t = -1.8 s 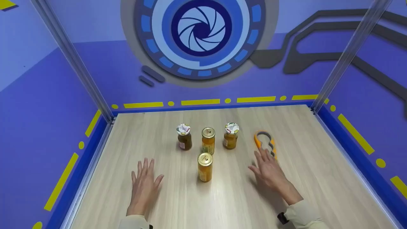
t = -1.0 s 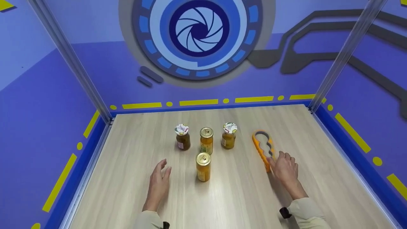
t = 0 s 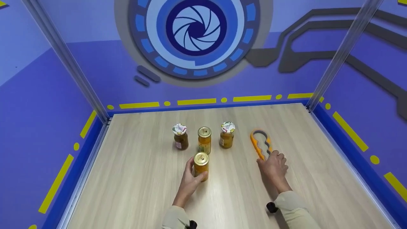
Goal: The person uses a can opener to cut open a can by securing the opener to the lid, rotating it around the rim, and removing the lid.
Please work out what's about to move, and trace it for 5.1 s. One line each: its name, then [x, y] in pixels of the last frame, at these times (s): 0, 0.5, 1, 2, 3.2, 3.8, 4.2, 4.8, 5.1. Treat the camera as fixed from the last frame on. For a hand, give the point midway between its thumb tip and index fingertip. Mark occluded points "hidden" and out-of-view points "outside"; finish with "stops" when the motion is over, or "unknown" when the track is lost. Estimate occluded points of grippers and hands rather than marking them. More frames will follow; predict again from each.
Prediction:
orange and grey jar opener: [263, 147] [263, 148] [266, 156] [245, 155] [228, 164] stops
tall glass jar of orange fruit: [202, 170] [202, 168] [206, 169] [221, 173] [226, 177] hidden hidden hidden hidden
gold metal jar lid: [201, 158] [202, 158] [207, 160] [222, 164] [229, 166] stops
left hand: [203, 166] [206, 165] [211, 166] [227, 170] [234, 173] stops
right hand: [267, 160] [269, 164] [278, 170] [258, 169] [241, 177] [239, 176] [237, 176] stops

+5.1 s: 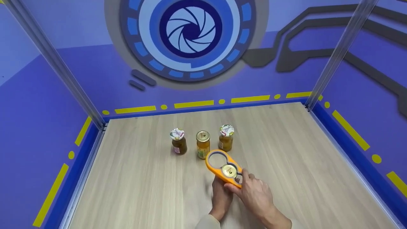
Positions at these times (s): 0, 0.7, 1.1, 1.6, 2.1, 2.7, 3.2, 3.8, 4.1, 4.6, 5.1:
orange and grey jar opener: [226, 169] [222, 169] [219, 170] [219, 169] [217, 166] [215, 163] [214, 163] [213, 164] [213, 165] [213, 170] [212, 171]
gold metal jar lid: [230, 171] [224, 170] [221, 169] [222, 169] [220, 167] [219, 166] [217, 165] [217, 166] [217, 167] [217, 171] [215, 170]
left hand: [235, 175] [232, 177] [231, 177] [228, 176] [215, 172] [214, 175] [217, 173] [219, 171] [221, 174] [223, 179] [223, 179]
right hand: [237, 182] [234, 177] [232, 175] [232, 175] [229, 176] [226, 177] stops

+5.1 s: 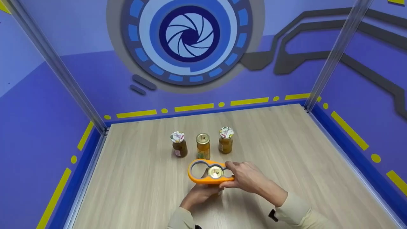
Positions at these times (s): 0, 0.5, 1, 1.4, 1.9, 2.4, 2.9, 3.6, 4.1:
left hand: [223, 181] [221, 179] [221, 178] [214, 182] [211, 181] [216, 181] [217, 177] [218, 181] [216, 184]
right hand: [226, 179] [224, 176] [224, 177] [223, 179] [221, 182] [221, 182] [221, 182] [223, 184] [218, 185]

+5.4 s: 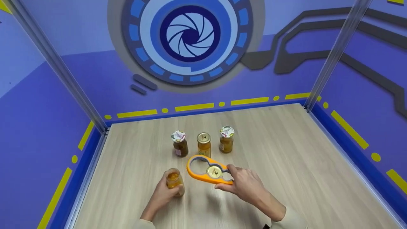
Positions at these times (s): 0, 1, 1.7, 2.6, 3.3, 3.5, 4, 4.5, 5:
orange and grey jar opener: [211, 170] [214, 172] [215, 172] [213, 172] [212, 176] [210, 179] [208, 187] [207, 189] [207, 191]
tall glass jar of orange fruit: [176, 184] [149, 167] [141, 157] stops
gold metal jar lid: [214, 172] [217, 173] [218, 174] [217, 174] [215, 177] [214, 181] [213, 188] [213, 191] [206, 198]
left hand: [182, 179] [153, 163] [145, 157] [145, 170] [192, 171] [201, 174] [213, 183] [213, 186] [207, 189]
right hand: [224, 181] [226, 182] [227, 182] [226, 182] [225, 185] [224, 187] [223, 196] stops

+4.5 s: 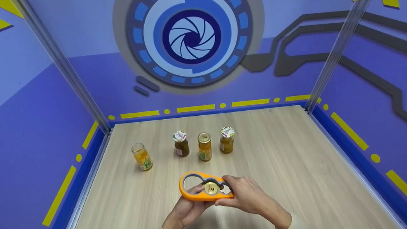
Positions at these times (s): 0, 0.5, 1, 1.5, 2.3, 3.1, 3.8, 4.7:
orange and grey jar opener: [207, 187] [207, 189] [209, 188] [212, 184] [216, 184] [226, 182] [229, 179] [229, 179]
gold metal jar lid: [212, 188] [206, 196] [167, 191] [139, 180] [142, 176] [140, 180] stops
left hand: [212, 184] [207, 187] [166, 188] [139, 175] [145, 175] [143, 180] [168, 158] [181, 145]
right hand: [220, 194] [222, 196] [224, 196] [225, 192] [229, 192] [238, 192] [241, 189] [241, 189]

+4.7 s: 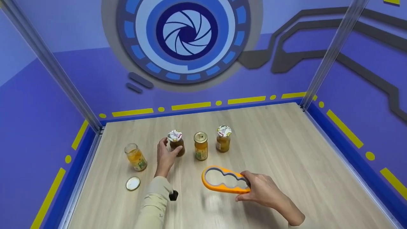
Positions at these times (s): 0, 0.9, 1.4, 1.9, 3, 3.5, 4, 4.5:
orange and grey jar opener: [226, 180] [230, 178] [229, 176] [226, 173] [220, 171] [216, 173] [215, 174] [215, 176]
dark jam jar with patterned white lid: [177, 144] [175, 142] [176, 149] [180, 161] [204, 179] [213, 182] stops
left hand: [176, 144] [179, 141] [179, 148] [185, 160] [210, 178] [220, 184] [224, 183] [224, 184]
right hand: [239, 190] [242, 189] [241, 187] [238, 184] [232, 180] [229, 181] [228, 183] [230, 175]

